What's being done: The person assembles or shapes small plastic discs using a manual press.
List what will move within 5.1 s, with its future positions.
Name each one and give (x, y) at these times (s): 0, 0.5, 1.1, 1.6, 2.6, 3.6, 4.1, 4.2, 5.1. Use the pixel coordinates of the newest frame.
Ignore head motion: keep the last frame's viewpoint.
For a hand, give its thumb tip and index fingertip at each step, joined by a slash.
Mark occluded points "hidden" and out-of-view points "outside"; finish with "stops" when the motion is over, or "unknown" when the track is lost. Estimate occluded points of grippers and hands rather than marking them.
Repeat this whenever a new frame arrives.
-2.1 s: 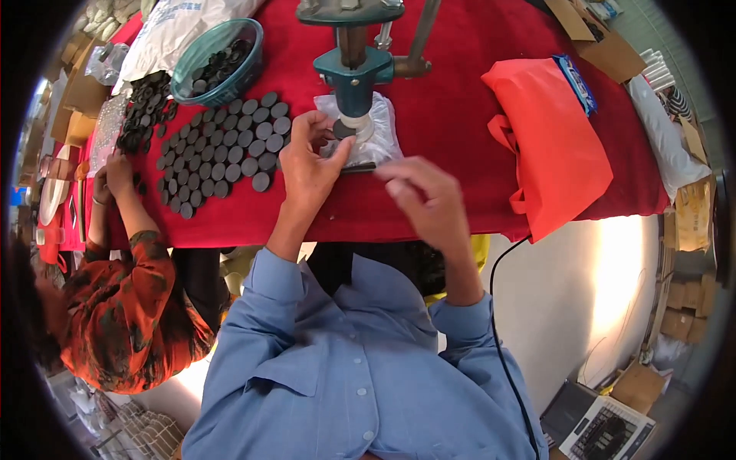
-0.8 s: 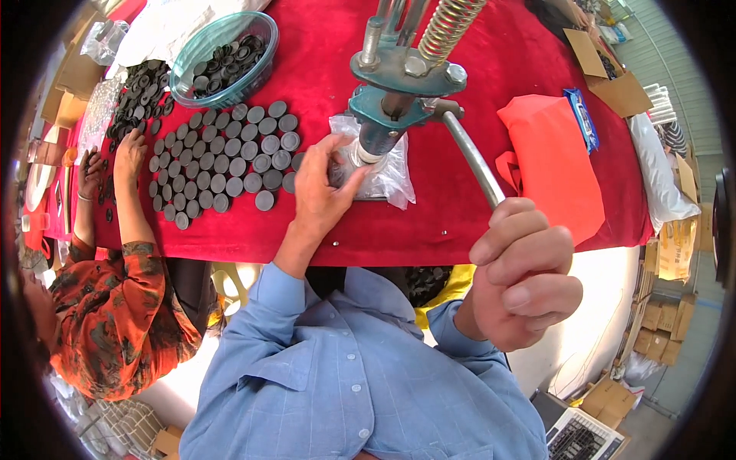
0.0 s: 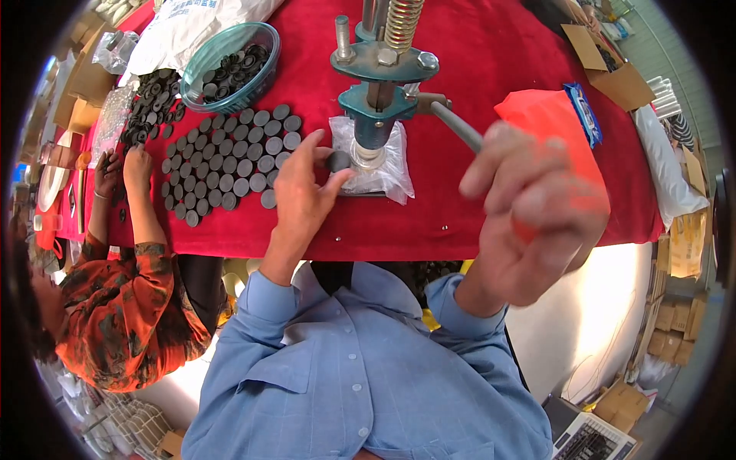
metal press lever with red knob: (466, 132) (467, 111) (457, 164) (465, 150) (465, 126) (461, 136) (466, 115) (467, 118) (455, 171)
black plastic disc: (338, 162) hidden hidden hidden (415, 148) (415, 148) (415, 148) (415, 148) hidden
black plastic disc: (292, 140) (292, 140) (306, 148) (320, 155) hidden hidden hidden (405, 142) (405, 142)
black plastic disc: (293, 182) (293, 182) hidden hidden hidden (323, 179) hidden hidden hidden
black plastic disc: (283, 160) (283, 160) (283, 160) (283, 160) (283, 160) (283, 160) (283, 160) (283, 160) (295, 179)
left hand: (347, 172)/(318, 132) (380, 164)/(345, 119) (306, 156)/(298, 136) (322, 165)/(316, 146) (338, 178)/(322, 151) (333, 190)/(311, 161) (377, 166)/(349, 122) (378, 166)/(348, 121) (303, 181)/(300, 161)
right hand: (557, 251)/(517, 200) (618, 160)/(556, 95) (480, 311)/(474, 292) (514, 301)/(492, 253) (589, 231)/(547, 166) (553, 273)/(522, 223) (612, 182)/(563, 97) (607, 195)/(562, 112) (471, 309)/(473, 286)

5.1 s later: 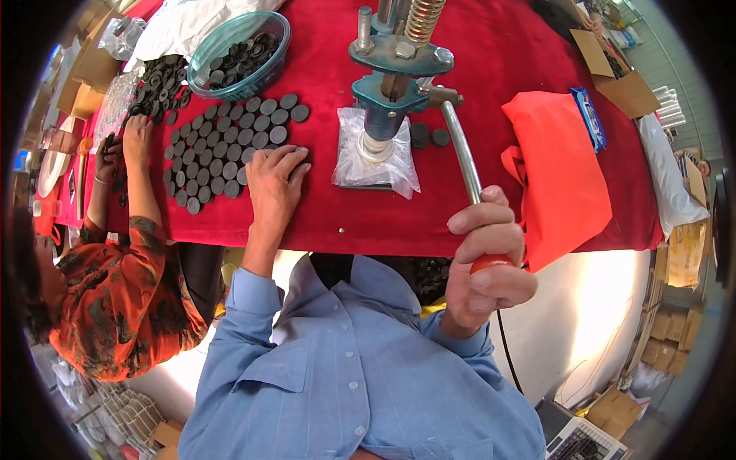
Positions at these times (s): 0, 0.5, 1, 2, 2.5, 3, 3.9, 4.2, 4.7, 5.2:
metal press lever with red knob: (465, 159) (471, 97) (466, 137) (486, 104) (489, 89) (464, 151) (487, 100) (482, 111) (463, 154) (463, 156)
black plastic disc: (298, 164) (370, 149) hidden hidden hidden hidden hidden hidden hidden hidden
black plastic disc: (299, 113) (299, 113) (299, 113) (343, 145) hidden hidden hidden hidden hidden hidden
black plastic disc: (289, 101) (289, 101) (289, 101) (289, 101) (289, 101) (305, 93) hidden hidden hidden hidden
black plastic disc: (277, 185) (277, 185) (277, 185) (277, 185) (277, 185) (277, 185) (277, 185) (277, 185) (268, 190) (261, 193)
left hand: (305, 168)/(303, 147) (377, 161)/(357, 119) (362, 146)/(342, 117) (349, 155)/(328, 116) (381, 157)/(357, 105) (309, 105)/(307, 83) (375, 156)/(362, 116) (347, 155)/(332, 126) (298, 164)/(284, 143) (288, 206)/(282, 181)
right hand: (478, 298)/(479, 275) (613, 148)/(576, 73) (510, 302)/(511, 250) (596, 150)/(581, 77) (610, 141)/(580, 49) (460, 304)/(481, 281) (552, 128)/(586, 79) (509, 234)/(552, 189) (442, 277)/(479, 273) (447, 279)/(484, 269)

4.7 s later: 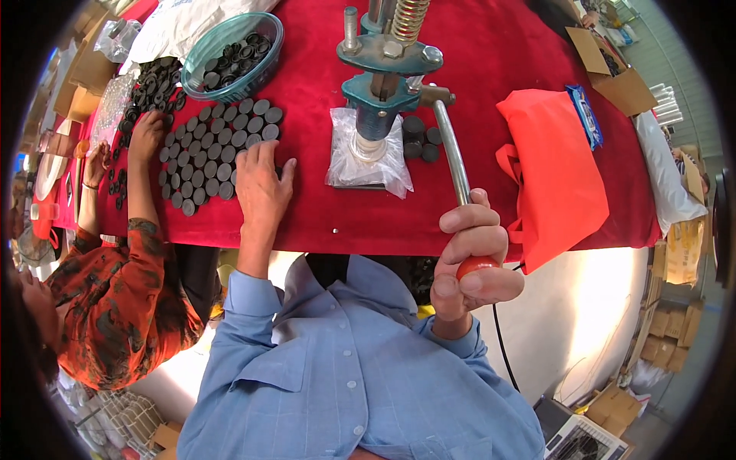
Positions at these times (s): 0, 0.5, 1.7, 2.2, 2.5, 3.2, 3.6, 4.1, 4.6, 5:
metal press lever with red knob: (453, 155) (452, 157) (467, 99) (452, 152) (451, 147) (458, 114) (448, 147) (467, 135) (472, 113) (455, 154)
black plastic disc: (274, 175) (274, 175) (274, 175) (264, 182) (292, 173) hidden hidden hidden hidden hidden
black plastic disc: (264, 156) (264, 156) (264, 156) (264, 156) (264, 156) (264, 156) (264, 156) (317, 159) hidden hidden
left hand: (292, 164)/(278, 143) (282, 206)/(276, 181) (379, 151)/(350, 108) (285, 187)/(279, 170) (296, 180)/(289, 164) (362, 153)/(343, 118) (275, 169)/(271, 151) (321, 170)/(306, 141) (370, 152)/(350, 116) (279, 139)/(274, 120)
right hand: (431, 279)/(469, 275) (436, 281)/(474, 271) (610, 110)/(561, 43) (462, 301)/(471, 272) (467, 290)/(480, 257) (542, 221)/(541, 163) (441, 280)/(460, 272) (483, 244)/(508, 218) (538, 203)/(553, 142) (442, 298)/(467, 273)

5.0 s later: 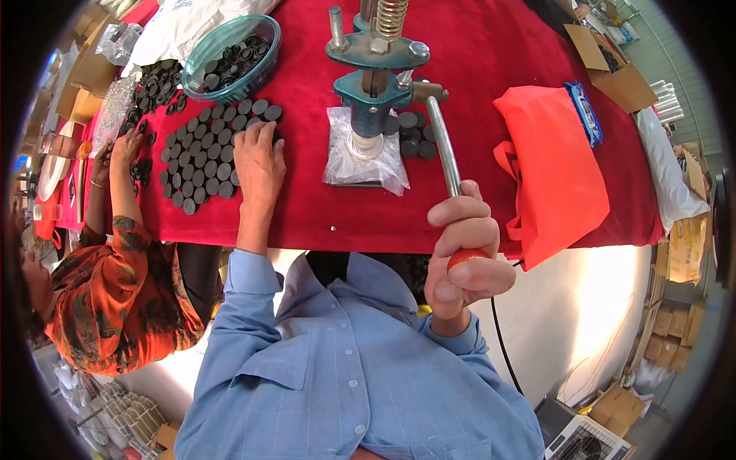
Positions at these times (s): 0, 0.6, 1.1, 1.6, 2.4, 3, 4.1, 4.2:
metal press lever with red knob: (444, 147) (446, 104) (450, 91) (444, 146) (444, 90) (444, 144) (446, 134) (446, 137)
black plastic disc: (270, 135) (346, 149) hidden hidden hidden hidden hidden hidden
black plastic disc: (273, 113) (273, 113) (273, 113) (278, 128) hidden hidden hidden hidden
left hand: (278, 140)/(273, 121) (357, 160)/(329, 117) (349, 141)/(324, 104) (283, 133)/(280, 113) (373, 151)/(348, 109) (263, 153)/(256, 135) (280, 138)/(265, 119) (266, 137)/(252, 120)
right hand: (433, 290)/(459, 265) (523, 160)/(541, 108) (532, 136)/(552, 81) (430, 273)/(462, 266) (522, 95)/(556, 56) (420, 253)/(459, 266) (428, 240)/(477, 244) (424, 249)/(474, 252)

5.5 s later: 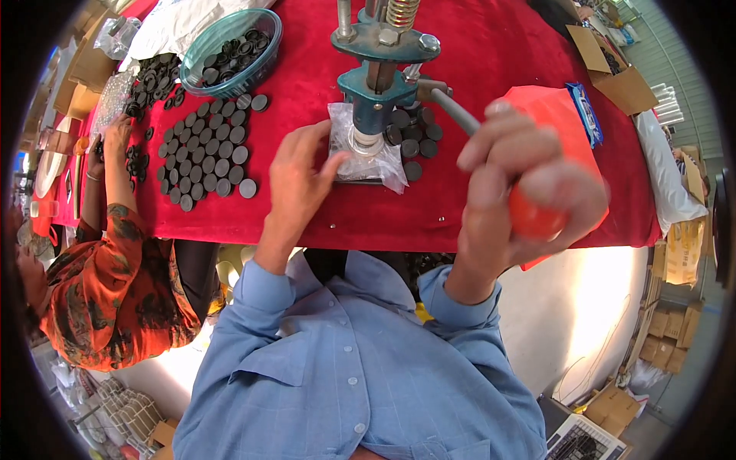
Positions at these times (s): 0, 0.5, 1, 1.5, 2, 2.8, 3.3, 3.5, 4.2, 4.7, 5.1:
metal press lever with red knob: (458, 113) (458, 146) (468, 89) (478, 72) (447, 145) (456, 99) (452, 98) (458, 99) (452, 140) (460, 122) (468, 87)
black plastic disc: (247, 187) (248, 193) (307, 159) hidden hidden hidden hidden hidden hidden hidden hidden
black plastic disc: (236, 174) (236, 174) (236, 174) (236, 174) (241, 178) (247, 183) (344, 145) hidden hidden hidden hidden
black plastic disc: (240, 154) (240, 154) (240, 154) (240, 154) (240, 154) (240, 154) (240, 154) (240, 154) (257, 156) (269, 158) hidden
left hand: (344, 153)/(330, 123) (260, 193)/(253, 179) (313, 168)/(298, 142) (375, 149)/(353, 108) (265, 169)/(257, 153) (252, 186)/(244, 170) (354, 156)/(330, 121) (376, 147)/(353, 109) (273, 151)/(264, 134) (276, 163)/(267, 144) (370, 147)/(353, 108)
right hand: (481, 153)/(539, 171) (440, 262)/(474, 256) (544, 59)/(573, 27) (549, 24)/(566, 1) (428, 265)/(468, 271) (526, 143)/(572, 94) (572, 178)/(559, 82) (570, 179)/(558, 83) (444, 285)/(463, 269) (469, 252)/(501, 210) (573, 115)/(565, 42)

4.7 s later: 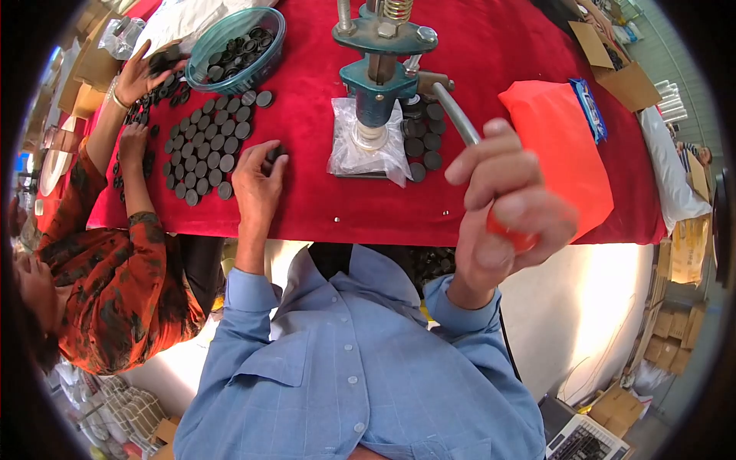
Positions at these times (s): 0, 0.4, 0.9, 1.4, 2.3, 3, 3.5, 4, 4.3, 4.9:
metal press lever with red knob: (458, 115) (463, 81) (458, 115) (456, 136) (474, 72) (452, 140) (447, 143) (447, 138) stops
black plastic disc: (225, 190) (225, 190) (225, 190) (225, 190) (225, 190) (227, 192) (263, 168) (312, 162) stops
black plastic disc: hidden (234, 161) (234, 161) (234, 161) (234, 161) (227, 166) (267, 147) (316, 142) stops
black plastic disc: hidden hidden hidden hidden hidden hidden (251, 147) (297, 145) stops
left hand: (281, 160)/(272, 141) (374, 143)/(356, 105) (363, 143)/(339, 103) (287, 105)/(279, 89) (379, 145)/(359, 107) (218, 171)/(188, 162) (248, 160)/(207, 156) (286, 156)/(260, 135) (318, 179)/(314, 156) (316, 174)/(316, 161)
right hand: (468, 242)/(500, 201) (566, 105)/(557, 34) (466, 243)/(489, 215) (440, 263)/(472, 249) (571, 38)/(559, 4) (437, 271)/(468, 259) (440, 276)/(472, 255) (437, 264)/(469, 253) (441, 269)/(463, 252) (463, 282)/(460, 239)

